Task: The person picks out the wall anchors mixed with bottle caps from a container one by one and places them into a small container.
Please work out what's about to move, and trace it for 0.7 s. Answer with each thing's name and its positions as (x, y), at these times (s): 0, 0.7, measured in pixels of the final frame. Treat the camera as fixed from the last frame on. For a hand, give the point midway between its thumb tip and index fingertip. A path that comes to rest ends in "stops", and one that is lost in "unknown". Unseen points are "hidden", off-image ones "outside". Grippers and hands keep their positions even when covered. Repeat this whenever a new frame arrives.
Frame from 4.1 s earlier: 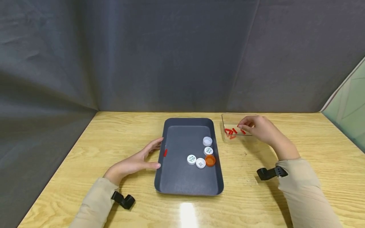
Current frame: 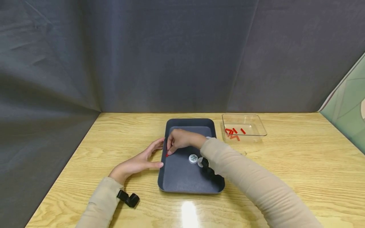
red wall anchor: (167, 155) (172, 145)
right hand: (173, 152) (178, 144)

